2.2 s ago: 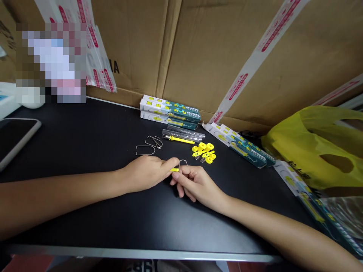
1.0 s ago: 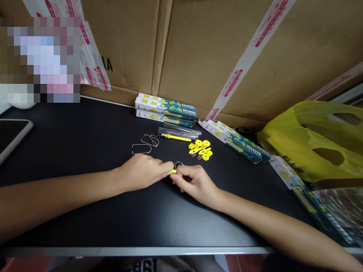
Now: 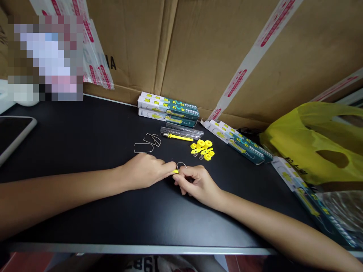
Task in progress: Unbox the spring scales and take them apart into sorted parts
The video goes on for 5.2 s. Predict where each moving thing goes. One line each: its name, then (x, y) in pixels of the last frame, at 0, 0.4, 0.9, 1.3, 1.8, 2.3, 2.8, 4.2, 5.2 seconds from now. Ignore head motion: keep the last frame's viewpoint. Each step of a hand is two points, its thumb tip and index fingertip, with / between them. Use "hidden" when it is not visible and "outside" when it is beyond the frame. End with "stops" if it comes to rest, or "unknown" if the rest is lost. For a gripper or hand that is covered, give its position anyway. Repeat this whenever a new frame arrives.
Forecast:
metal wire hook: (181, 164) (180, 165) (180, 166) (184, 163) (191, 159) (156, 141) (153, 141) hidden hidden
yellow plastic rod with spring: (175, 172) (175, 172) (175, 173) (178, 171) (180, 149) (175, 184) (170, 177) (161, 149) (172, 153)
yellow plastic end cap: hidden hidden hidden hidden hidden hidden hidden (187, 168) (189, 148)
left hand: (169, 172)/(163, 172) (167, 171)/(163, 172) (169, 171)/(164, 172) (170, 171)/(166, 171) (175, 152)/(164, 155) (174, 183)/(164, 180) (172, 180)/(167, 175) (160, 149)/(160, 148) (171, 162)/(174, 155)
right hand: (174, 177)/(183, 189) (174, 178)/(185, 191) (175, 179)/(187, 191) (176, 179)/(185, 194) (180, 178)/(191, 191) (153, 145)/(164, 152) (172, 180)/(180, 187) (180, 173)/(185, 167) (191, 150)/(189, 146)

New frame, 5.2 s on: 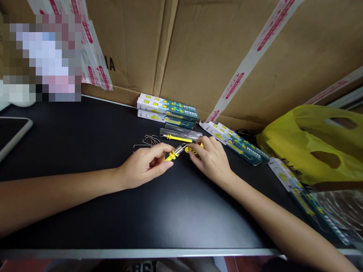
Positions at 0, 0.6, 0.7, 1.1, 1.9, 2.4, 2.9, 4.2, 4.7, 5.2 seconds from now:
yellow plastic rod with spring: (172, 155) (161, 166) (160, 165) (176, 139) (179, 138) stops
white and teal spring scale box: (167, 107) (167, 107) (167, 107) (167, 107) (167, 107) (163, 106) (165, 107) (199, 163) (200, 163) (209, 159)
left hand: (171, 164)/(174, 157) (172, 172)/(169, 171) (172, 169)/(170, 165) (163, 152)/(164, 141) (172, 177)/(178, 177) (174, 183)/(177, 184) (174, 184)/(174, 186) (161, 156)/(166, 149) (157, 165)/(170, 156) (158, 156)/(170, 152)
right hand: (190, 151)/(188, 147) (167, 172)/(171, 166) (168, 165)/(171, 163) (183, 140)/(188, 141) (180, 128)/(186, 129) (179, 120)/(178, 107) (181, 118)/(177, 110) (202, 170)/(199, 155) (211, 168)/(205, 153) (213, 166)/(208, 151)

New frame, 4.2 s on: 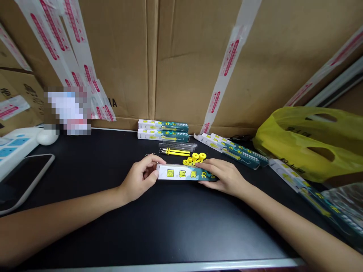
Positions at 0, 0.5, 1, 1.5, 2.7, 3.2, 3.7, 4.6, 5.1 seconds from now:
white and teal spring scale box: (186, 173) (187, 173) (190, 169) (195, 164) (190, 171) (201, 159) (200, 165) (232, 134) (217, 146)
clear and yellow spring scale: hidden hidden hidden hidden hidden (172, 172) (168, 177) (181, 163) (183, 172)
small yellow plastic nut: hidden hidden hidden hidden hidden hidden hidden (211, 162) (210, 177)
left hand: (159, 172)/(163, 165) (157, 180)/(167, 171) (156, 172)/(164, 167) (160, 169)/(163, 178) (162, 176)/(161, 170) (157, 174)/(164, 176) (170, 184)/(164, 173) (158, 166)/(159, 163) (163, 171)/(163, 170)
right hand: (200, 180)/(195, 167) (208, 177)/(200, 164) (209, 175)/(201, 162) (212, 174)/(205, 160) (220, 174)/(206, 165) (229, 160)/(219, 145) (226, 163)/(217, 150) (241, 146)/(241, 136) (223, 154)/(226, 144)

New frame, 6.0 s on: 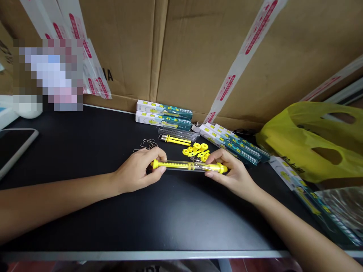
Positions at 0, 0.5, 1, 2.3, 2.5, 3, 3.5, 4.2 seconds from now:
clear and yellow spring scale: (188, 166) (179, 176) (175, 174) stops
small yellow plastic nut: (225, 169) (201, 178) (193, 174) (193, 179) stops
left hand: (163, 168)/(164, 164) (169, 183)/(182, 168) (168, 176)/(180, 167) (169, 178)/(181, 170) stops
right hand: (205, 172)/(208, 165) (188, 184)/(191, 173) (192, 175)/(193, 179) (191, 184)/(192, 184) (190, 185)/(191, 179) (194, 183)/(194, 181) (192, 183)/(192, 181) (192, 185)/(194, 176)

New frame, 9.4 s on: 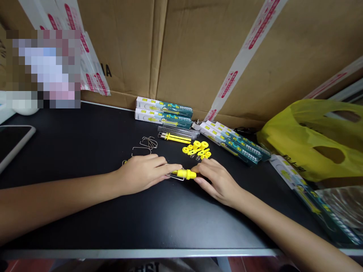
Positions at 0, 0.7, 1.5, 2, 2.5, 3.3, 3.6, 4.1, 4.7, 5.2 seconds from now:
small yellow plastic nut: (193, 175) (194, 175) (194, 175) (195, 175) (195, 176) (199, 166) (192, 172) (182, 160) (182, 148) (181, 149)
right hand: (194, 179)/(192, 177) (194, 180)/(192, 177) (192, 180)/(191, 175) (192, 183)/(193, 176) (191, 184)/(192, 173) (201, 170)/(196, 169) (197, 174)/(190, 172) (183, 164)/(184, 162) (190, 155)/(186, 149) (185, 177)/(186, 177)

